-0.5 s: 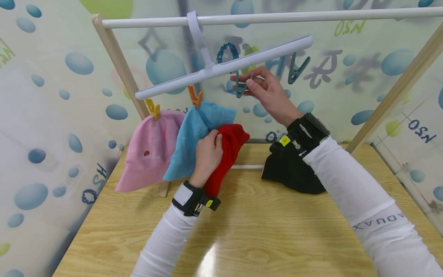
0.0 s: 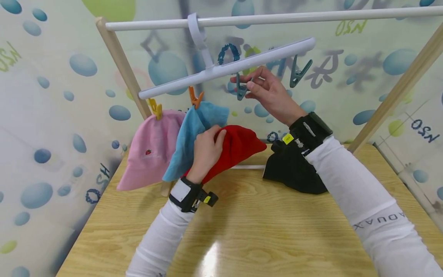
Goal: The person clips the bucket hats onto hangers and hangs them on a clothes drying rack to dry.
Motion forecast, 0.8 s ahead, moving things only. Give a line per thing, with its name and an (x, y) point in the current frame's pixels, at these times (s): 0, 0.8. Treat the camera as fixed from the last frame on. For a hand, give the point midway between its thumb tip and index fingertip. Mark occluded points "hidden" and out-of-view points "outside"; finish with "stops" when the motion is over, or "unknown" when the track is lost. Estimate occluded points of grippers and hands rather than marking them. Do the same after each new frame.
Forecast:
red bucket hat: (233, 148) (238, 140)
left hand: (221, 132) (226, 117)
right hand: (244, 83) (240, 75)

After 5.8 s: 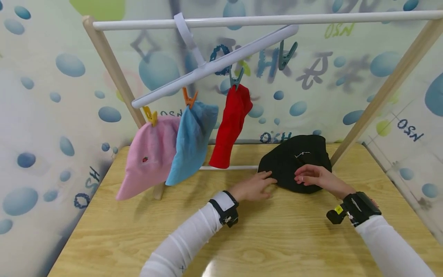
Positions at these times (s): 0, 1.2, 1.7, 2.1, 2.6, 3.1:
black bucket hat: (295, 162) (281, 166) (271, 168) (270, 168) (267, 167) (263, 168)
left hand: (270, 189) (252, 195) (247, 191) (260, 190) (253, 187) (252, 187)
right hand: (295, 176) (311, 181) (311, 181) (309, 180) (308, 162) (300, 110)

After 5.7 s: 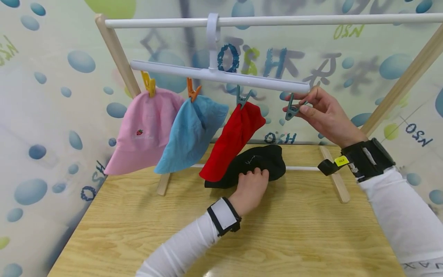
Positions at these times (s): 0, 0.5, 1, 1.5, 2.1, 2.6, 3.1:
black bucket hat: (252, 164) (270, 161) (276, 160) (275, 159) (280, 159) (285, 152) (288, 144)
left hand: (258, 183) (261, 167) (262, 150) (263, 142) (267, 139) (270, 135) (269, 139)
right hand: (300, 106) (298, 110) (295, 112) (287, 108) (281, 108) (286, 106) (301, 100)

